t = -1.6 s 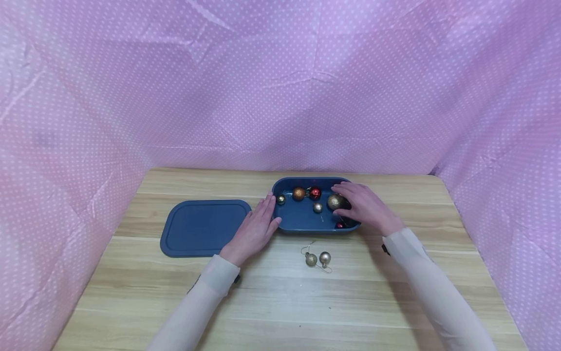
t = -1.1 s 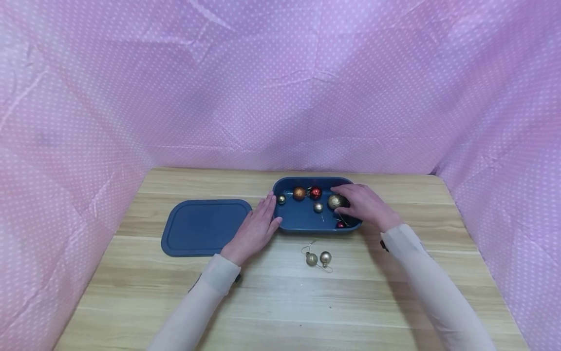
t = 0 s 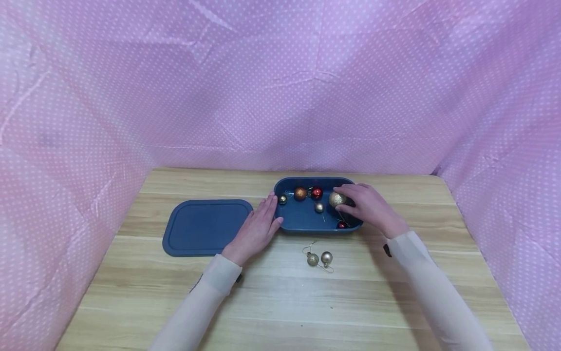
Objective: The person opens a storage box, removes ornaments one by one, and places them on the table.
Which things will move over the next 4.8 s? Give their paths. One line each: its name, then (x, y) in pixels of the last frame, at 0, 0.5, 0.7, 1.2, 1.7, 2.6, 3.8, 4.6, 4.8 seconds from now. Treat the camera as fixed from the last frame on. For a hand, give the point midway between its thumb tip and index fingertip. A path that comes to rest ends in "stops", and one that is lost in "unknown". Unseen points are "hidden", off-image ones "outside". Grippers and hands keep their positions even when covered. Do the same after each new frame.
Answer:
large glittery gold ball ornament: (337, 199) (340, 199) (341, 200) (343, 203) (349, 210) (353, 232) (347, 254) (344, 259) (342, 258)
right hand: (335, 200) (339, 199) (341, 199) (345, 202) (350, 208) (355, 232) (348, 256) (344, 261) (344, 262)

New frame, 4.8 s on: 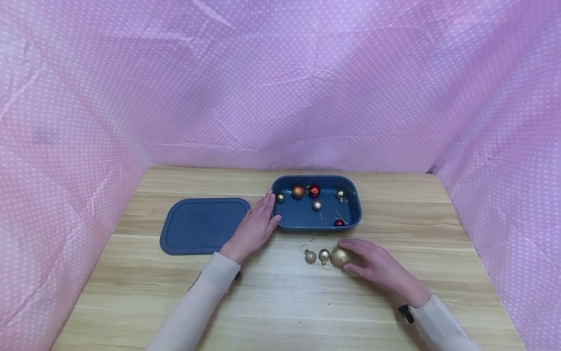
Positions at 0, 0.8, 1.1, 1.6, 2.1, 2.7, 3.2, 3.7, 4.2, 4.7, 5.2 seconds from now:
right hand: (341, 259) (343, 244) (342, 230) (335, 210) (322, 206) (313, 207) (311, 207) (311, 206) (313, 207) (314, 205) (318, 207)

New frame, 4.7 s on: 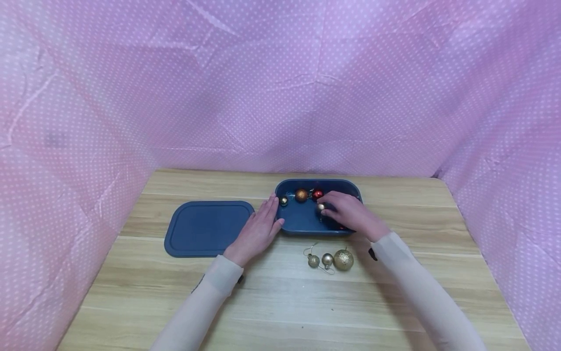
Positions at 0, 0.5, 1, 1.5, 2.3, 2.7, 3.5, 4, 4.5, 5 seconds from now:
small pale gold ball ornament: (322, 208) (326, 208) (333, 210) (342, 214) (356, 222) (362, 226) (374, 234) (373, 248) (364, 254) (362, 259)
right hand: (318, 208) (323, 210) (331, 213) (341, 216) (355, 225) (362, 230) (374, 238) (374, 252) (365, 258) (362, 262)

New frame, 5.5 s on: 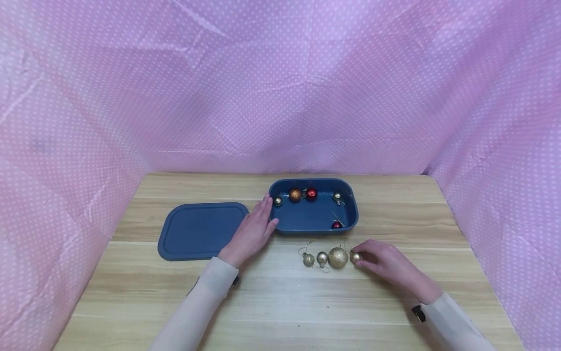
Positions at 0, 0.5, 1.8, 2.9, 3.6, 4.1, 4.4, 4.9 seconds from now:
right hand: (354, 261) (357, 259) (358, 215) (353, 214) stops

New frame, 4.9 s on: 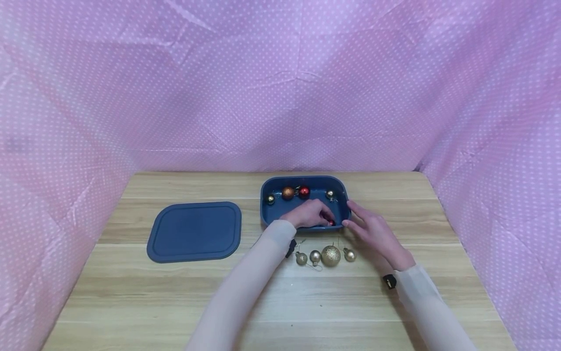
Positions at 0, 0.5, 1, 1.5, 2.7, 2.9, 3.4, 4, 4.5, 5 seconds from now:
small dark red ball ornament: (330, 222) (326, 217) (324, 213) (317, 217) (293, 241) (292, 243) (289, 250) (287, 258) stops
left hand: (332, 225) (328, 218) (326, 213) (318, 218) (294, 242) (292, 246) (289, 253) (287, 261) stops

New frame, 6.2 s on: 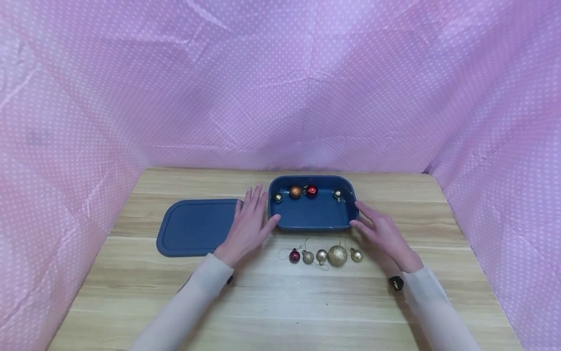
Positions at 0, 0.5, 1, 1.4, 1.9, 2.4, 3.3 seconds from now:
small shiny gold ball ornament: (337, 195) (337, 195) (337, 195) (337, 195) (337, 195) (330, 197) (317, 200)
right hand: (354, 213) (354, 213) (354, 211) (350, 203) (329, 194) (323, 192) (318, 202)

